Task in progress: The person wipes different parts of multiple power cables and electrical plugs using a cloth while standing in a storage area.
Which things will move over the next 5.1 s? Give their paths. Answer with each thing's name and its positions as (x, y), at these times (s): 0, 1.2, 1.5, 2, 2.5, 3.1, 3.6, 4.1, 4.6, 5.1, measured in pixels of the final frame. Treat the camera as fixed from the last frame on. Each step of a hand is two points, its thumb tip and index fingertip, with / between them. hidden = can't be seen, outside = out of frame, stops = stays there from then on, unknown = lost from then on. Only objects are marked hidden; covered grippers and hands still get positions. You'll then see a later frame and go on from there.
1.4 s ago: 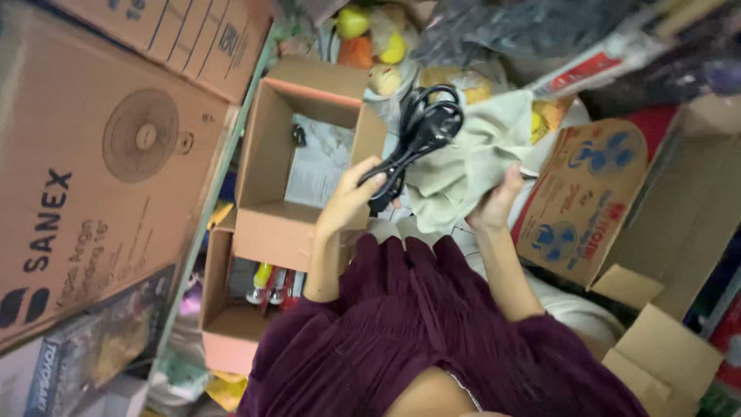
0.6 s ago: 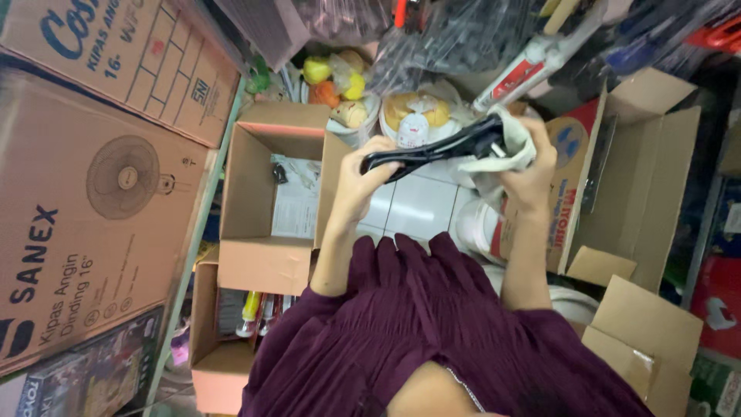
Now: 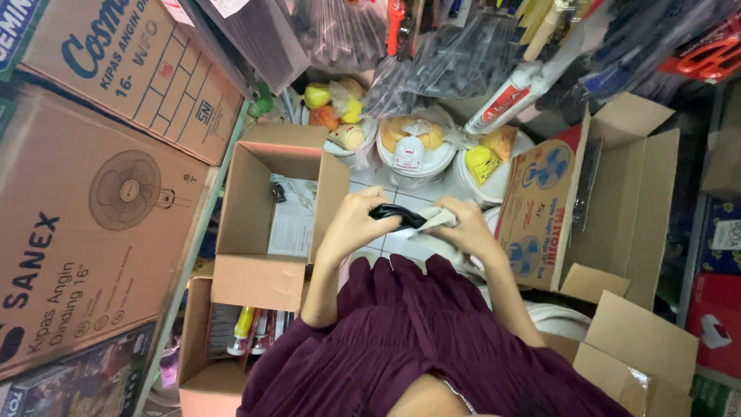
pale green cloth: (438, 222) (445, 227) (455, 227) (465, 222) (536, 200) (474, 171) (479, 46) (371, 20) (361, 10) outside
black bundled power cable: (399, 215) (419, 221) (436, 219) (442, 213) (414, 213) (418, 199) (418, 92) outside outside outside
left hand: (397, 220)/(390, 212) (425, 230)/(430, 214) (435, 229)/(441, 212) (450, 230)/(449, 201) (424, 215)/(426, 217) (421, 209)/(420, 202) (415, 96)/(413, 94) outside outside outside
right hand: (427, 229)/(431, 208) (438, 226)/(444, 214) (454, 216)/(452, 217) (475, 210)/(466, 207) (574, 196)/(565, 169) (475, 179)/(475, 159) (494, 33)/(503, 24) (372, 18)/outside (365, 6)/outside outside

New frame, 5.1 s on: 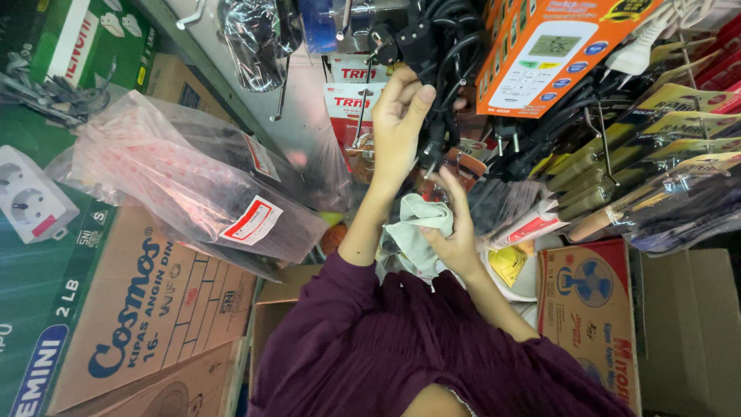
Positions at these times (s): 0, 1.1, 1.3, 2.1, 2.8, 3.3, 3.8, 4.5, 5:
pale green cloth: (419, 232) (540, 335) (555, 369) (485, 371) (462, 354) (456, 344) (426, 342) outside outside
black cable in plastic packet: (335, 360) (335, 360) (335, 360) (335, 360) (326, 331) (331, 323) (382, 358) outside outside
left hand: (430, 89)/(430, 77) (475, 305)/(482, 300) (501, 351)/(508, 345) (373, 358)/(373, 356) (353, 343)/(342, 335) (362, 332)/(359, 331) (411, 336)/(382, 318) (481, 391)/(447, 359) (454, 374)/(410, 343)
right hand: (422, 225)/(444, 173) (540, 326)/(541, 299) (557, 356)/(556, 331) (484, 360)/(478, 343) (460, 346)/(459, 336) (459, 336)/(453, 323) (429, 361)/(432, 342) (475, 411)/(473, 391) (528, 393)/(487, 363)

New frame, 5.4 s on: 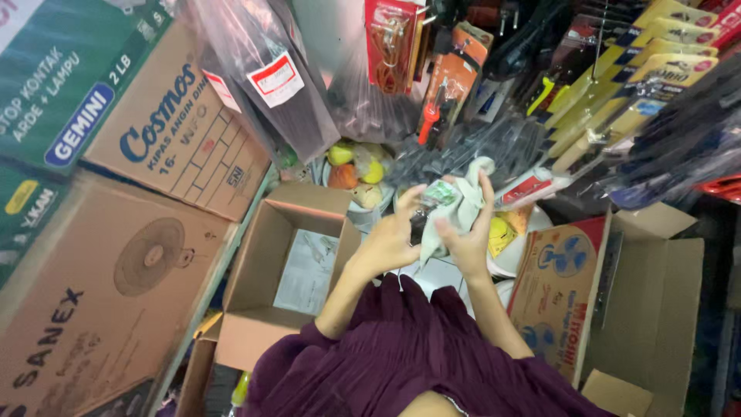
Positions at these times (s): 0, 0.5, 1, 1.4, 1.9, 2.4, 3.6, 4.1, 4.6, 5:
pale green cloth: (461, 203) (533, 158) (406, 210) (517, 185) (399, 199) (456, 171) (445, 191) (438, 188) (436, 191) (445, 209)
black cable in plastic packet: (428, 208) (397, 177) (378, 214) (381, 174) (378, 158) (377, 144) hidden hidden hidden hidden
left hand: (438, 244)/(420, 184) (396, 211)/(402, 149) (390, 229)/(400, 203) (385, 209)/(383, 165) (379, 185)/(381, 150) (392, 163)/(379, 138) unknown
right hand: (438, 217)/(476, 174) (534, 145)/(572, 142) (414, 191)/(425, 183) (571, 167)/(556, 149) (409, 199)/(415, 173) (466, 176)/(478, 154) (439, 184)/(443, 191) (429, 183)/(434, 187) (428, 186)/(432, 189) (440, 204)/(444, 204)

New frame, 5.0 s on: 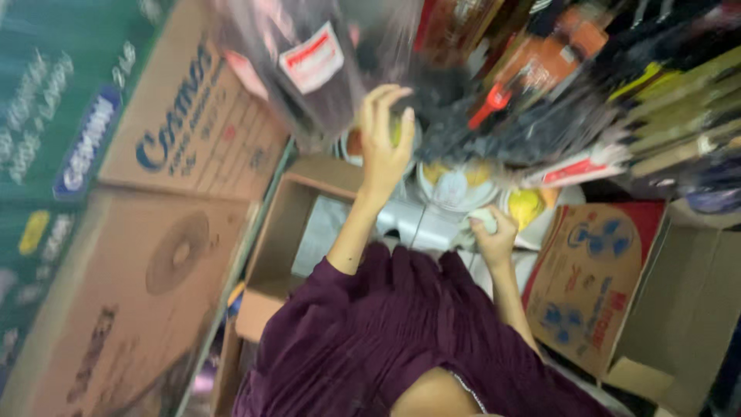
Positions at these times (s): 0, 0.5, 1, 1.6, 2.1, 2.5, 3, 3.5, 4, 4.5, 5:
pale green cloth: (477, 224) (488, 292) (454, 297) (449, 294) (446, 290) (434, 236) (418, 289) (475, 302) (404, 327) (428, 319) (423, 307)
white bundled power cord: hidden (365, 224) (365, 224) (365, 224) (367, 211) (410, 221) (411, 278) (411, 284) (398, 291) (378, 289) (419, 278)
left hand: (407, 114)/(403, 95) (364, 248)/(364, 238) (357, 251)/(354, 254) (376, 229)/(370, 229) (370, 223)/(368, 223) (395, 240)/(392, 231) (411, 309)/(418, 280) (406, 303)/(416, 297) (397, 301)/(421, 292) (389, 290)/(387, 290) (426, 283)/(424, 275)
right hand: (472, 218)/(476, 216) (486, 278)/(491, 281) (454, 285)/(458, 286) (450, 282)/(452, 287) (456, 275)/(456, 277) (458, 238)/(454, 214) (427, 273)/(429, 267) (508, 305)/(490, 286) (403, 319)/(415, 309) (442, 316)/(437, 299) (430, 296)/(433, 283)

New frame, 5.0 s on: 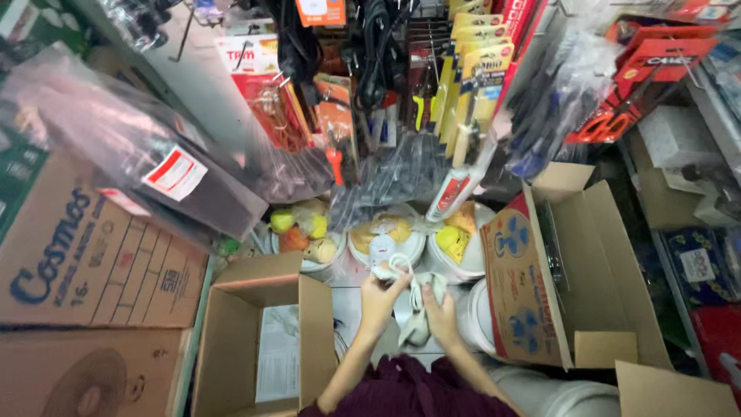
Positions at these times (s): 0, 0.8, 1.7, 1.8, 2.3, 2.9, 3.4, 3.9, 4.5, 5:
pale green cloth: (421, 307) (508, 81) (465, 54) (467, 58) (473, 180) (448, 267) (433, 268) (414, 282) (410, 283) (408, 277)
white bundled power cord: (401, 276) (480, 11) outside outside outside hidden hidden hidden hidden hidden
white bundled power cord: (335, 280) (335, 280) (335, 280) (335, 280) (335, 280) (335, 280) (335, 280) (335, 280) (335, 280) (323, 266)
left hand: (408, 276)/(404, 271) outside (450, 179)/(446, 130) (434, 188)/(436, 157) (376, 224)/(382, 216) (372, 243)/(376, 235) (328, 295)/(333, 298) (328, 266)/(320, 266) (333, 263)/(331, 270) (326, 257)/(329, 263)
right hand: (422, 292)/(421, 282) (496, 75)/(516, 50) (457, 6)/outside (454, 15)/outside (464, 168)/(468, 147) (440, 258)/(438, 247) (424, 259)/(424, 252) (404, 275)/(408, 272) (402, 275)/(405, 274) (400, 268)/(402, 264)

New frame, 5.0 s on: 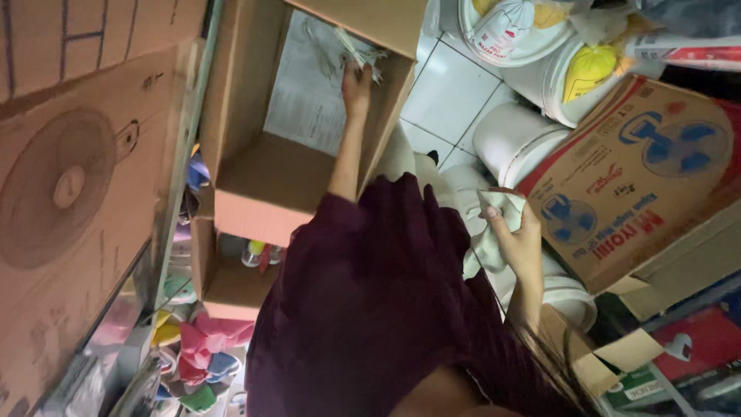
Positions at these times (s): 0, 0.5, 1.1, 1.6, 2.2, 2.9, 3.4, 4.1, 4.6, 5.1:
pale green cloth: (492, 229) (599, 230) (588, 369) (624, 403) (571, 410) (554, 403) outside (533, 318) outside hidden
white bundled power cord: (357, 54) (502, 142) (530, 303) (534, 264) (570, 284) (512, 307) (530, 313) (582, 263) outside hidden
left hand: (368, 45)/(368, 54) (471, 188)/(474, 185) (531, 396)/(516, 373) (567, 364)/(546, 350) (569, 385)/(599, 378) (527, 387)/(523, 376) (536, 365)/(534, 354) (567, 389)/(561, 366) outside outside
right hand: (490, 207)/(494, 193) (632, 262)/(636, 205) (592, 368)/(602, 348) outside/(694, 395) (587, 406)/(620, 401) (570, 396)/(592, 408) outside/(589, 401) (568, 335)/(590, 294) outside unknown

